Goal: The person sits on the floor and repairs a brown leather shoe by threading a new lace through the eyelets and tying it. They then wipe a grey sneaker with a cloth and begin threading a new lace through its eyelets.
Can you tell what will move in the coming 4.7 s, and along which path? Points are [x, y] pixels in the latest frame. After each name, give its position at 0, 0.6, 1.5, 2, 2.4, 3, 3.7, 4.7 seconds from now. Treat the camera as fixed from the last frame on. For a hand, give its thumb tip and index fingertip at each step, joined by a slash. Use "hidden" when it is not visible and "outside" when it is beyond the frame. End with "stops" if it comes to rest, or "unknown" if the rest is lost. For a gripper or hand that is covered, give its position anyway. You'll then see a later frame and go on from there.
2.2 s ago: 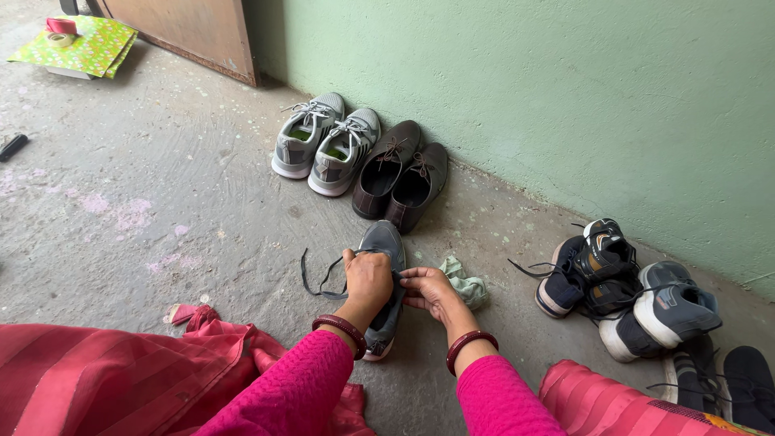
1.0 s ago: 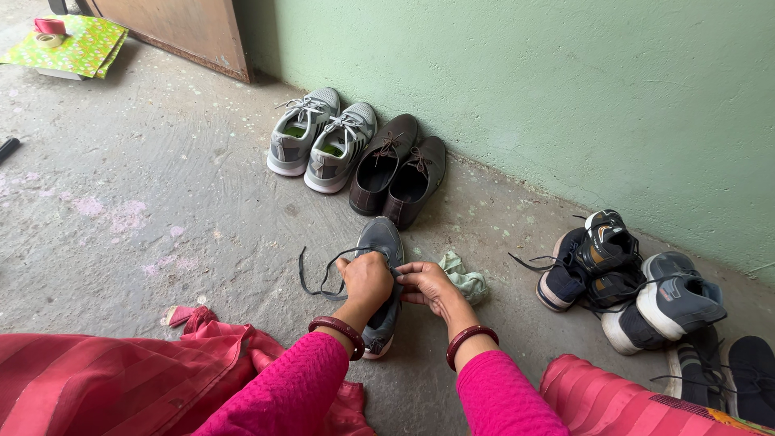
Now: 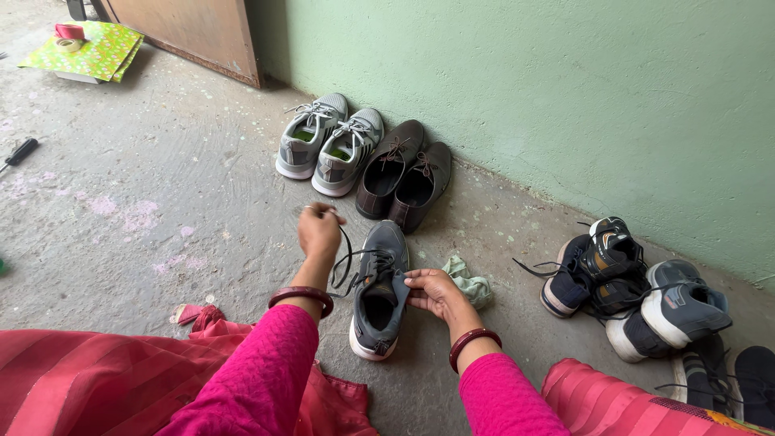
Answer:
black shoelace: [346, 257] [317, 246] [326, 247] [325, 244] [333, 239] [328, 235] [324, 248] [333, 253]
left hand: [328, 213]/[333, 210] [356, 276]/[357, 273] [330, 242]/[328, 244] [362, 275]/[356, 268] [317, 205]/[315, 208] [227, 137]/[221, 130] [374, 257]/[379, 256] [385, 280]/[386, 279]
right hand: [407, 279]/[404, 275] [405, 277]/[405, 275] [394, 282]/[396, 281] stops

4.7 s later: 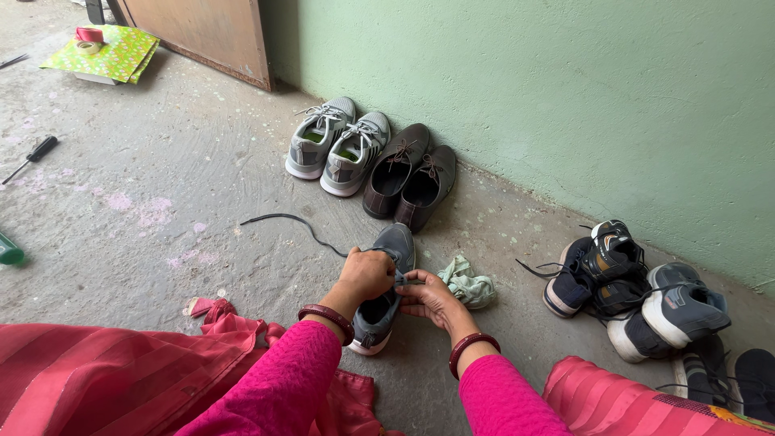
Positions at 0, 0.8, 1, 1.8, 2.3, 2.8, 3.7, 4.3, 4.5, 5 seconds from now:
black shoelace: [339, 253] [417, 273] [422, 274] [382, 262] [385, 257] [405, 250] [435, 275] [415, 276] [420, 256] [413, 253]
left hand: [389, 280]/[390, 279] [365, 282]/[354, 248] [370, 287]/[365, 267] [374, 291]/[366, 275] [377, 293]/[366, 273] [376, 290]/[364, 274] [377, 277]/[382, 259] [380, 282]/[390, 278] [379, 283]/[388, 278] [405, 174]/[413, 197]
right hand: [398, 287]/[400, 279] [550, 260]/[543, 249] [568, 254]/[563, 248] [394, 240]/[397, 232] [392, 268]/[401, 267] [500, 171]/[487, 168] [479, 216]/[472, 214] [441, 264]/[441, 262] [478, 226]/[479, 224] [441, 183]/[443, 175]

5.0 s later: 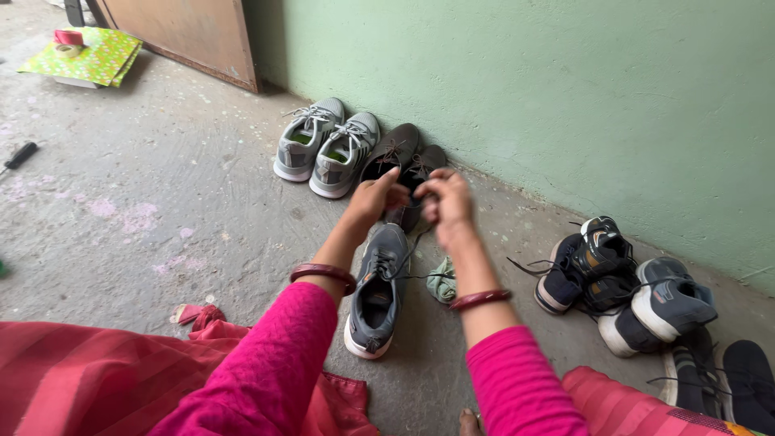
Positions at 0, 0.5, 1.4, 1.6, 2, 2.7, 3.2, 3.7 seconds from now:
black shoelace: [406, 252] [376, 203] [362, 255] [365, 250] [395, 271] [399, 271] [395, 269] [400, 273]
left hand: [397, 173]/[406, 196] [369, 138]/[376, 137] [350, 172]/[349, 169] [374, 180]/[372, 176] [381, 270]/[382, 269] [383, 273]/[384, 274] [387, 272]/[386, 272] [390, 276]/[390, 267]
right hand: [433, 182]/[435, 174] [376, 208]/[382, 207] [391, 258]/[400, 258] [391, 271]/[396, 274] [406, 281]/[406, 271] [405, 279]/[407, 273] [403, 270]/[398, 266] [401, 273]/[403, 276]

